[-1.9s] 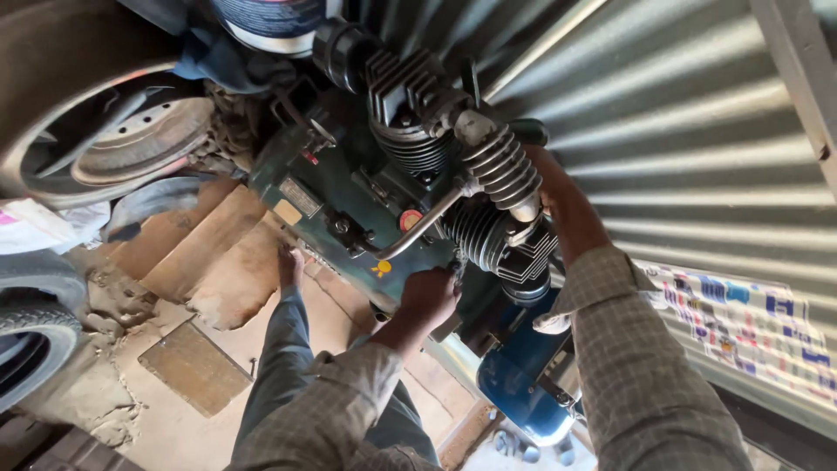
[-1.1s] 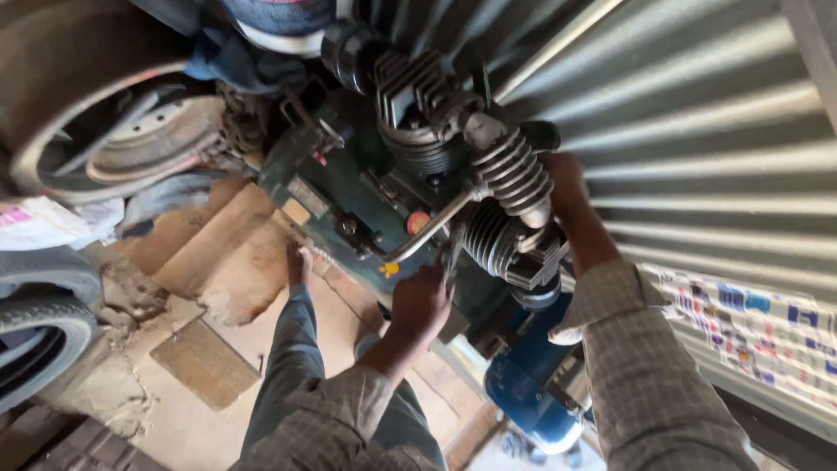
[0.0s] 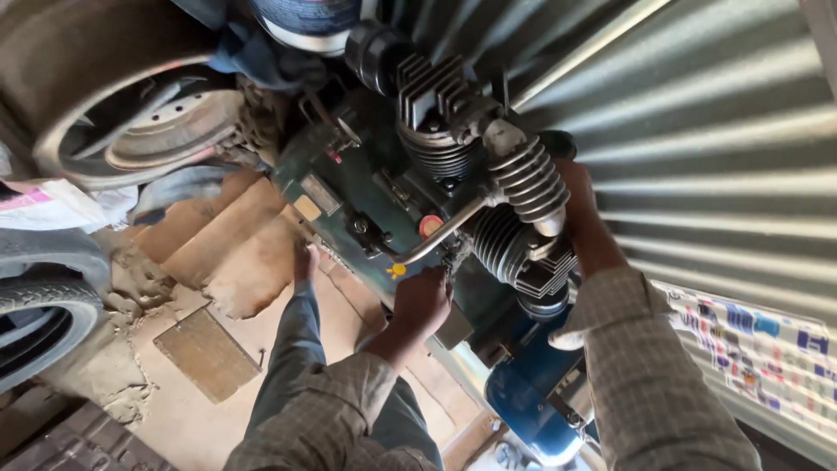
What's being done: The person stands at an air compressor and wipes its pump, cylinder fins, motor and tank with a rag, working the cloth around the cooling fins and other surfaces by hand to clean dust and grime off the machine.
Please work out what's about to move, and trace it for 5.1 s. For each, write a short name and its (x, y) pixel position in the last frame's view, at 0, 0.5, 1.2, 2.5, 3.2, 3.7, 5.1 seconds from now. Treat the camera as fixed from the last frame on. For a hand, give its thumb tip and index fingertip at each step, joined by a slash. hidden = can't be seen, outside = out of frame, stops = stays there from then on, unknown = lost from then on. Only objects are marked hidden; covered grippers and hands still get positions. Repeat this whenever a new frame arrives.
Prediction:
dirty grey-brown rag: (455, 255) (454, 245) (454, 261) (457, 266) (450, 241) (439, 245) (443, 260)
left hand: (450, 278)/(440, 279) (447, 267)/(436, 269) (450, 280)/(441, 277) (451, 293)/(442, 289) (447, 269)/(438, 263) (432, 265)/(426, 263) (446, 275)/(441, 278)
right hand: (548, 170)/(546, 168) (541, 153)/(554, 141) (531, 169)/(528, 170) (535, 145)/(524, 153) (530, 144)/(529, 156) (526, 161)/(528, 160) (510, 126)/(509, 126)

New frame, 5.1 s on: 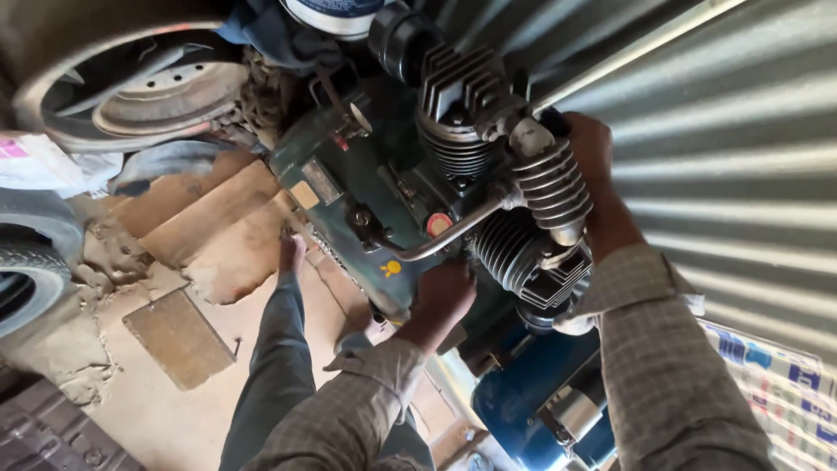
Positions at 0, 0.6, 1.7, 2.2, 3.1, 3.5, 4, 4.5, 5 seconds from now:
dirty grey-brown rag: (467, 262) hidden (489, 356) (504, 322) (500, 286) (501, 274) (523, 293) (513, 279) (550, 235)
left hand: (468, 277)/(461, 280) (465, 272)/(465, 269) (479, 429)/(475, 409) (524, 298)/(500, 301) (565, 307)/(556, 316) (554, 288)/(552, 299) (561, 312)/(556, 322) (550, 288)/(553, 293) (584, 244)/(574, 252)
right hand: (557, 131)/(555, 131) (572, 134)/(566, 139) (616, 339)/(555, 320) (492, 350)/(493, 334) (524, 260)/(524, 248) (520, 274)/(520, 261) (537, 293)/(538, 282) (533, 277)/(534, 267) (524, 283)/(523, 276)

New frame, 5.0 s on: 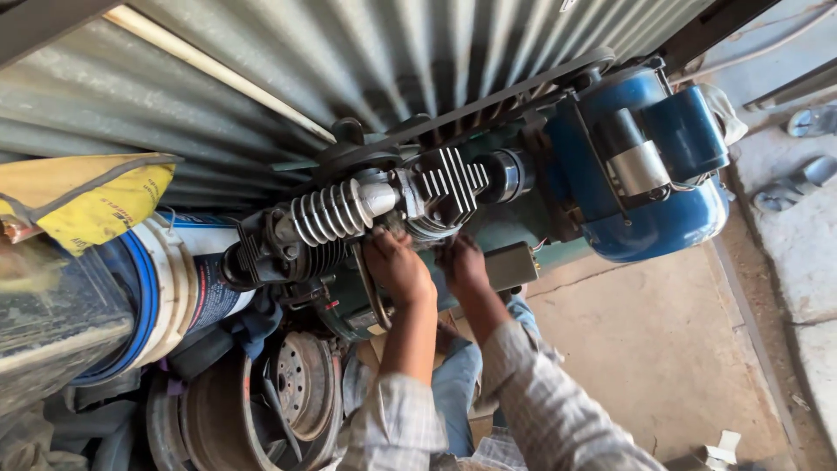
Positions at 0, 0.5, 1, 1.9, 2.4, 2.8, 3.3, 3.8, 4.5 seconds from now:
dirty grey-brown rag: (391, 226) (384, 234) (436, 277) (521, 265) (453, 275) (416, 282) (417, 277) (417, 295) (454, 297)
left hand: (376, 231)/(391, 229) (382, 240)/(392, 241) (432, 289)/(442, 299) (483, 336)/(486, 319) (420, 302)/(435, 318) (402, 277)/(416, 275) (404, 271)/(413, 267) (401, 294)/(416, 289) (426, 346)/(444, 353)
right hand: (456, 229)/(450, 228) (451, 202)/(439, 195) (456, 204)/(443, 202) (568, 220)/(552, 207) (518, 237)/(515, 227) (460, 206)/(449, 198) (453, 205)/(443, 198) (460, 209)/(448, 205) (475, 233)/(471, 224)

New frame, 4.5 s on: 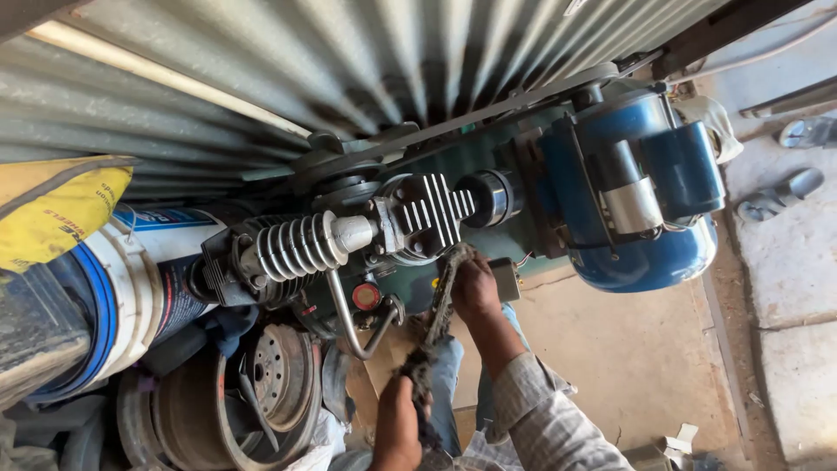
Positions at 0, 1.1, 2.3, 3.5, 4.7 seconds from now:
dirty grey-brown rag: (437, 321) (415, 291) (425, 315) (438, 292) (434, 293)
left hand: (404, 374)/(422, 381) (385, 290)/(397, 276) (400, 306)/(421, 302) (430, 281)/(441, 283) (422, 311)/(434, 323)
right hand: (463, 251)/(459, 241) (439, 209)/(425, 209) (438, 193)/(431, 188) (367, 166)/(380, 161) (409, 163)/(407, 163)

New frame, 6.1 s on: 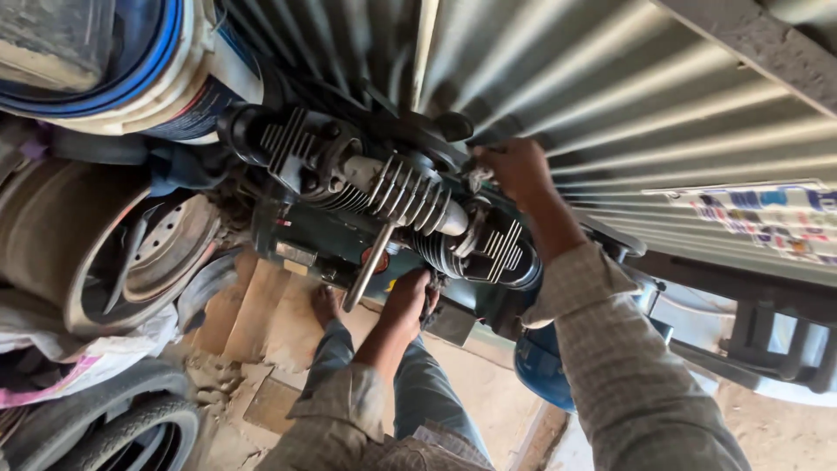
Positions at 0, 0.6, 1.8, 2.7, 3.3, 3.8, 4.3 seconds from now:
dirty grey-brown rag: (433, 285) (427, 254) (414, 283) (417, 276) (371, 337) (422, 334) hidden
left hand: (430, 276)/(431, 291) (415, 260)/(422, 276) (391, 300)/(397, 312) (403, 280)/(411, 281) (365, 346)/(364, 346) (417, 368)/(415, 351) (531, 185)/(523, 153)
right hand: (484, 155)/(488, 159) (500, 194)/(497, 201) (512, 179)/(514, 182) (490, 162)/(490, 166) (549, 230)/(551, 235) (429, 336)/(420, 317) (498, 250)/(501, 250)

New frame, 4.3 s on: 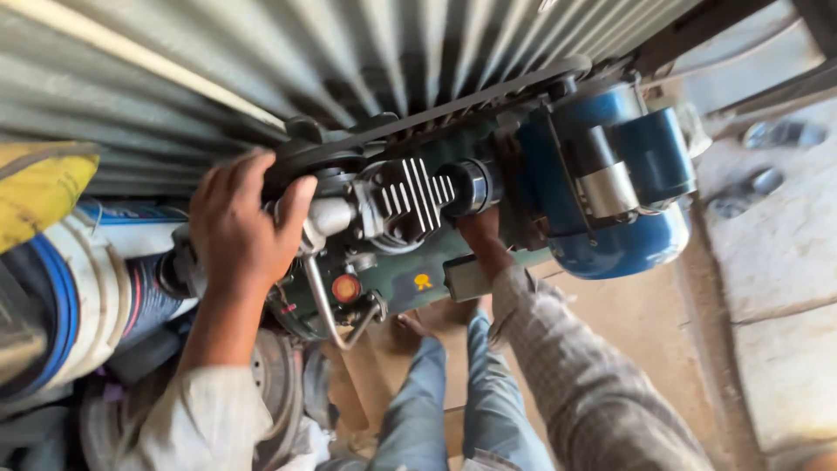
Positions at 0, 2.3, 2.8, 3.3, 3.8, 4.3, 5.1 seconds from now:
dirty grey-brown rag: hidden hidden hidden hidden (419, 262) (350, 347) (241, 361)
left hand: (303, 184)/(267, 167) (190, 300)/(184, 282) (296, 174)/(286, 165) (339, 109)/(327, 119) (342, 117)/(327, 134) (246, 145)/(237, 130) (193, 392)/(193, 372)
right hand: (461, 204)/(467, 200) (418, 143)/(430, 128) (424, 155)/(419, 143) (415, 210)/(418, 201) (425, 257)/(429, 257) (367, 362)/(379, 349) (318, 340)/(313, 334)

